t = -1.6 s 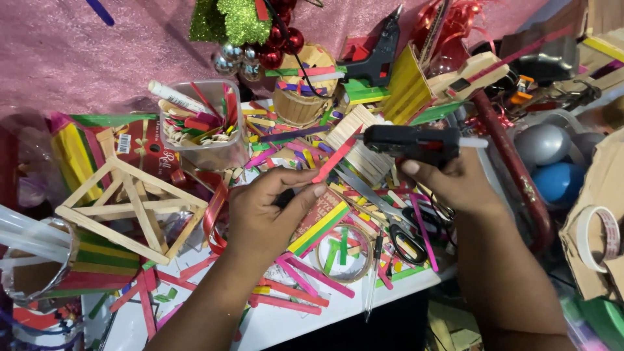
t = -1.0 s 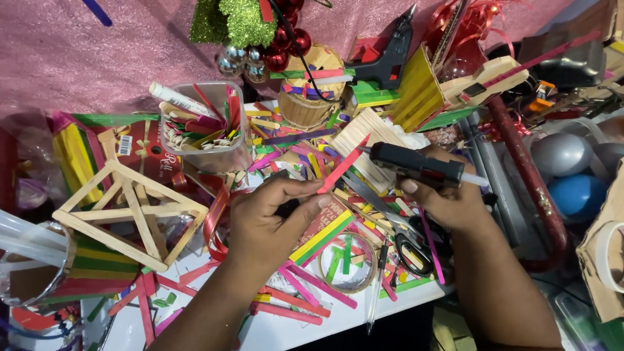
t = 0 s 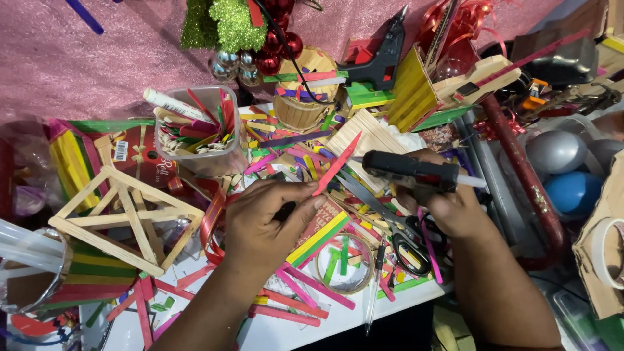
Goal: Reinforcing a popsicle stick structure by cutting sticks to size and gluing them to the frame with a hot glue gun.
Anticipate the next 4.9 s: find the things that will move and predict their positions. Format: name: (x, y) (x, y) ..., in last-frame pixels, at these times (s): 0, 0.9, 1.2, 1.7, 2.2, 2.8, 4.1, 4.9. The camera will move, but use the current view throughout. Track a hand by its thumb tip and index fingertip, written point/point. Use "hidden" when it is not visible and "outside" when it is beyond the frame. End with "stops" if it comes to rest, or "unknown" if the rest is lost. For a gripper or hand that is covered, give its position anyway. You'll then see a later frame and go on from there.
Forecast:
black hot glue gun: (413, 171) (413, 165) (415, 163) (422, 158) (424, 160) (416, 167) (392, 198) (386, 204)
right hand: (431, 205)/(401, 174) (501, 174)/(403, 171) (507, 173)/(409, 173) (512, 176)/(431, 162) (514, 175)/(431, 150) (506, 182)/(410, 177) (483, 213)/(377, 186) (472, 212)/(368, 189)

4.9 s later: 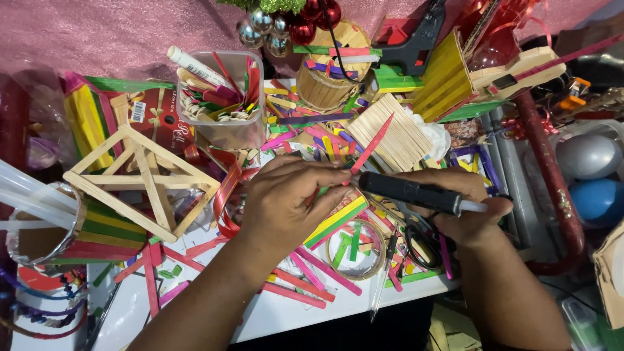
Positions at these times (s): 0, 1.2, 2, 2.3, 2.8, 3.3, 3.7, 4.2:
black hot glue gun: (411, 192) (429, 183) (437, 174) (439, 172) (446, 171) (433, 172) stops
right hand: (508, 207)/(391, 176) (527, 192)/(418, 172) (535, 190)/(434, 166) (536, 192)/(441, 164) (566, 207)/(464, 171) (437, 198)/(414, 178) (433, 198)/(405, 177) (434, 194)/(405, 172)

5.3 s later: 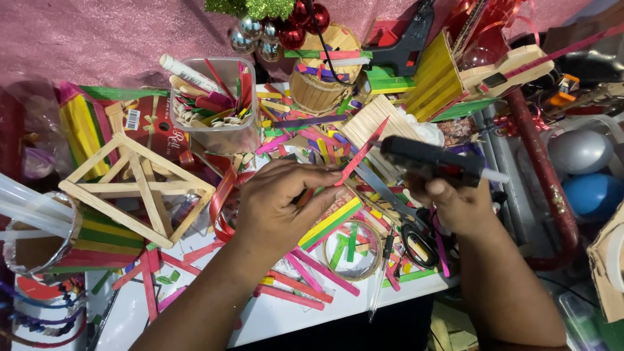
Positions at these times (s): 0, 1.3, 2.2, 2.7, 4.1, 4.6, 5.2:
black hot glue gun: (434, 161) (414, 183) (408, 187) (414, 184) (412, 187) (413, 186) (419, 182)
right hand: (433, 186)/(405, 159) (413, 208)/(405, 202) (417, 213)/(395, 200) (522, 196)/(400, 187) (504, 202)/(423, 212) (503, 195)/(411, 207) (508, 197)/(409, 194)

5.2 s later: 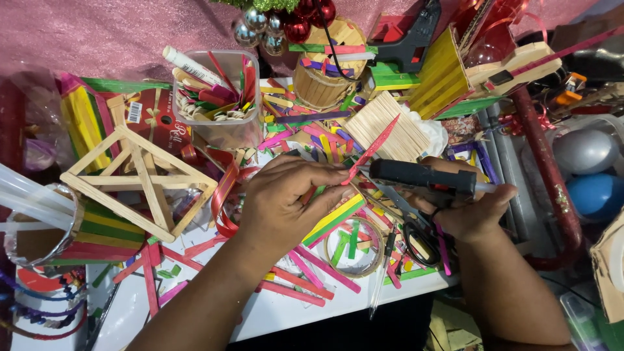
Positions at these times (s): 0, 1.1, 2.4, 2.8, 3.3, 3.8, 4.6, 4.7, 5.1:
black hot glue gun: (424, 178) (491, 140) (507, 143) stops
tapered red popsicle stick: (372, 149) (358, 141) (407, 206) (416, 223) (425, 214) (457, 208) (347, 212) (342, 213) (334, 204)
paper cup covered with colored popsicle sticks: (330, 212) (330, 212) (330, 212) hidden hidden hidden (335, 195) (334, 195) (332, 189)
left hand: (350, 190)/(342, 181) (335, 176)/(326, 163) (361, 220)/(363, 207) (363, 234)/(363, 211) (369, 234)/(367, 210) (359, 229)/(370, 186) (312, 230)/(316, 175) (311, 226)/(321, 172) (310, 222)/(323, 171)
right hand: (515, 194)/(413, 191) (474, 165)/(510, 111) (489, 187)/(483, 186) (387, 231)/(393, 201) (399, 225)/(403, 203) (417, 219)/(427, 201) (373, 214)/(369, 201) (371, 216)/(364, 203) (363, 211)/(353, 194)

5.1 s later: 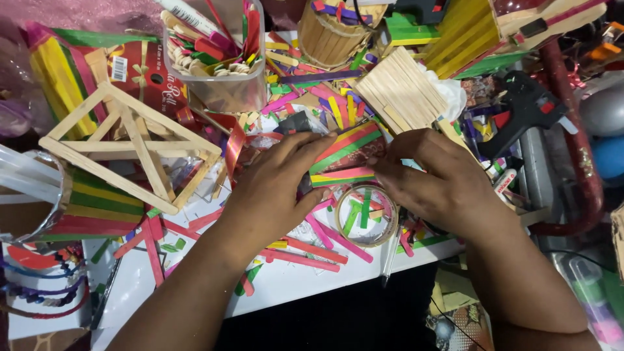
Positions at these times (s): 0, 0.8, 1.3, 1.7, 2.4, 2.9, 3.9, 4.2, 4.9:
tapered red popsicle stick: (348, 173) (345, 171) (346, 170) (346, 167) (345, 167) (349, 167) (360, 167) (360, 169) (368, 168)
paper cup covered with colored popsicle sticks: (344, 156) (344, 156) (345, 157) (345, 157) (344, 157) (346, 158) (355, 158) (356, 158) (359, 148)
left hand: (320, 192)/(333, 137) (321, 191)/(334, 137) (323, 192)/(334, 136) (321, 192)/(335, 138) (322, 193)/(336, 138) (324, 171)/(336, 139) (328, 177)/(338, 142) (331, 179)/(343, 145) (342, 176)/(346, 141)
right hand: (379, 179)/(370, 161) (375, 174)/(369, 159) (374, 174)/(366, 156) (374, 171)/(367, 155) (370, 170)/(362, 152) (366, 169)/(364, 152) (385, 160)/(379, 159) (383, 158)/(384, 165) (394, 152)/(395, 163)

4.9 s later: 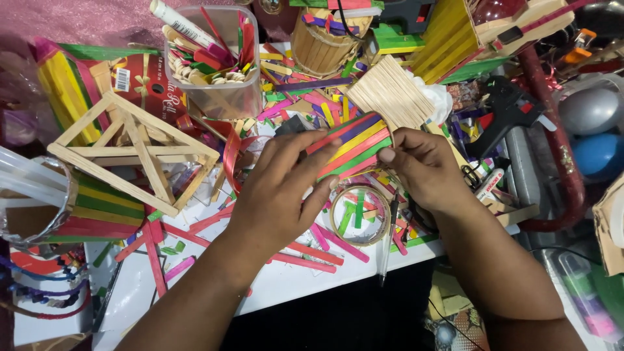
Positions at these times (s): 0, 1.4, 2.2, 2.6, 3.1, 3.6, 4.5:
tapered red popsicle stick: (359, 168) (360, 146) (355, 133) (356, 132) (355, 173) (340, 161) (344, 148)
paper cup covered with colored popsicle sticks: (350, 149) (353, 124) (340, 119) (346, 124) (350, 165) (337, 138) (344, 131)
left hand: (334, 175)/(337, 141) (332, 166)/(310, 109) (317, 161)/(299, 114) (330, 173)/(300, 132) (334, 166)/(314, 109) (331, 161)/(334, 149) (316, 157)/(315, 143)
right hand: (384, 152)/(386, 163) (386, 121)/(378, 126) (428, 89)/(420, 100) (414, 107)/(403, 100) (383, 132)/(357, 128) (348, 183)/(342, 122) (383, 142)/(355, 107)

